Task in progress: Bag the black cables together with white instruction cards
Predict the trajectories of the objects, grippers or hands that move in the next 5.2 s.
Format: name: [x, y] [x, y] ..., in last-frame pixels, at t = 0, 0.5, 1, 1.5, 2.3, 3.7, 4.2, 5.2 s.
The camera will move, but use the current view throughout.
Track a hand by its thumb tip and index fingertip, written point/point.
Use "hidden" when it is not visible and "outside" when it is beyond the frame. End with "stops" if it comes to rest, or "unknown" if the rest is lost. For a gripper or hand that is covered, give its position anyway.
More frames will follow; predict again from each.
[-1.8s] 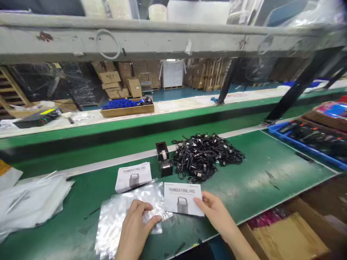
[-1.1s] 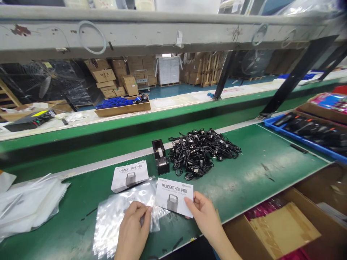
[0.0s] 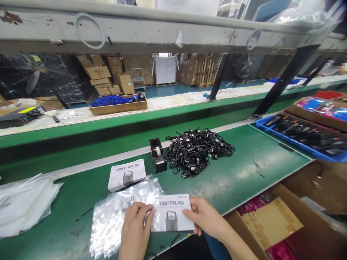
white instruction card: [172, 213] [156, 210] [116, 215] [122, 213] [122, 213] [121, 216] [115, 202] [114, 209]
clear plastic bag: [124, 220] [124, 217] [118, 216] [122, 214] [121, 218] [119, 218] [114, 204] [114, 211]
coiled black cable: hidden hidden hidden hidden [176, 189] [133, 220] [111, 216] [111, 220]
right hand: [182, 208]/[180, 211] [173, 211]/[174, 216] [144, 209]/[145, 210] [179, 151]/[183, 150] [185, 192]/[177, 180] [134, 210]/[143, 226] [123, 188]/[125, 191] [131, 189]/[132, 194]

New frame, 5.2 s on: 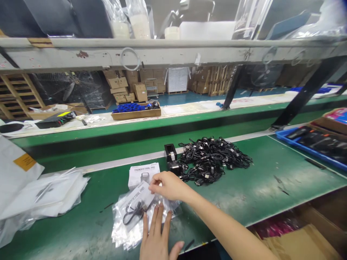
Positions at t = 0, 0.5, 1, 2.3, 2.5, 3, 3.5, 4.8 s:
white instruction card: [136, 204] [156, 170] [160, 189] [158, 219] [156, 216] [157, 217] [152, 216] [141, 220]
clear plastic bag: [136, 205] [156, 169] [161, 187] [160, 215] [156, 214] [158, 215] [152, 214] [141, 219]
coiled black cable: [134, 212] [156, 184] [164, 194] [169, 222] [165, 217] [164, 219] [161, 218] [152, 215]
left hand: [177, 236]/[171, 212] [160, 208]/[164, 202] [145, 191]/[146, 177] [139, 201]/[141, 197] [139, 197]/[147, 190] [156, 202]/[154, 195] [148, 201]/[149, 201] [137, 210]/[140, 207]
right hand: [151, 187]/[151, 192] [164, 163]/[166, 169] [181, 195]/[180, 198] [177, 198]/[163, 200] [178, 201]/[163, 205] [166, 200]/[165, 199] [174, 159]/[176, 165] [150, 227]/[157, 188]

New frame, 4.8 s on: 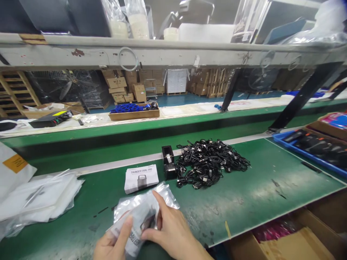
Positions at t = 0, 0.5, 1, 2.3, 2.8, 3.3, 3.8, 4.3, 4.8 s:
white instruction card: [141, 176] [140, 177] [128, 214] [187, 201] [187, 206] [177, 210] [180, 206] [148, 212] [142, 215]
right hand: [145, 234]/[154, 192] [155, 181]/[149, 181] [147, 202]/[145, 201] [197, 203]/[195, 209] [196, 210]/[195, 219] [189, 212]/[192, 222] [192, 206]/[195, 210] [164, 216]/[166, 216] [187, 182]/[178, 175]

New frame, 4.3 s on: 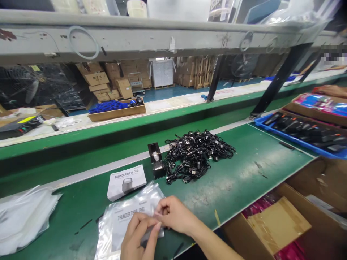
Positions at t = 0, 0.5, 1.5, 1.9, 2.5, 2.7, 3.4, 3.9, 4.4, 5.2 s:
white instruction card: [132, 221] [125, 226] [125, 226] [114, 233] [143, 231] [139, 227] [148, 225] [146, 216] [142, 209] hidden
clear plastic bag: [128, 226] [126, 226] [122, 231] [111, 238] [136, 226] [136, 224] [144, 225] [143, 220] [140, 212] hidden
coiled black cable: hidden hidden [143, 215] [110, 226] [130, 243] [125, 231] [137, 235] [139, 232] [138, 227] hidden
left hand: [157, 224]/[160, 227] [155, 222]/[155, 225] [142, 219]/[140, 221] [102, 220]/[103, 213] [126, 216]/[131, 217] [129, 210]/[130, 209] [128, 203]/[132, 196] [137, 206]/[137, 203] [130, 203]/[132, 202] unknown
right hand: [153, 219]/[154, 219] [175, 179]/[166, 173] [145, 216]/[143, 211] [108, 233]/[119, 223] [149, 215]/[141, 191] [148, 212]/[145, 189] [164, 201]/[153, 211] [155, 162]/[157, 167] [160, 181]/[164, 190] [143, 215]/[149, 214]

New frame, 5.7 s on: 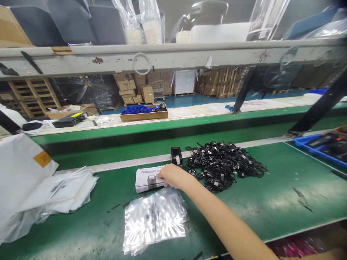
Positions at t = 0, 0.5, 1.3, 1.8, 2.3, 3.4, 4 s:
white instruction card: [150, 178] [150, 180] [150, 179] [150, 180] [150, 186] [202, 203] [201, 204]
white instruction card: hidden hidden [149, 171] [148, 172] [138, 174] stops
right hand: [167, 181]/[163, 182] [161, 183]/[165, 181] [162, 182]/[162, 184] [143, 194]/[145, 185] [154, 196]/[146, 191] [215, 204]/[213, 209] [212, 207]/[211, 212]

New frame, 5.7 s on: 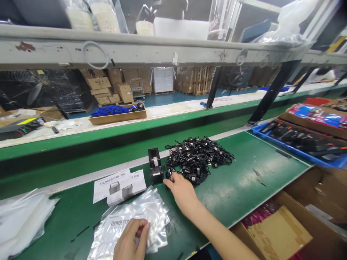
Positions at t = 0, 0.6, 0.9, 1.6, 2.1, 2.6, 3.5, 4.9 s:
white instruction card: [127, 227] [127, 227] [127, 227] [110, 246] [145, 241] [112, 215] [140, 232] [152, 229]
clear plastic bag: [124, 231] [122, 232] [123, 232] [105, 252] [137, 241] [100, 221] [131, 232] [147, 227]
coiled black cable: [170, 174] [157, 206] [155, 223] [106, 240] [130, 256] [96, 241] [127, 252] [134, 245]
left hand: [148, 224]/[149, 230] [145, 224]/[144, 227] [145, 224]/[143, 226] [91, 217]/[98, 208] [138, 213]/[139, 210] [90, 205]/[90, 199] [116, 221]/[112, 225] [140, 211]/[141, 205]
right hand: [169, 188]/[164, 189] [162, 211]/[161, 207] [162, 224]/[158, 223] [106, 235]/[118, 223] [135, 232]/[135, 230] outside/[124, 237] [144, 208]/[143, 212] [166, 208]/[155, 218]

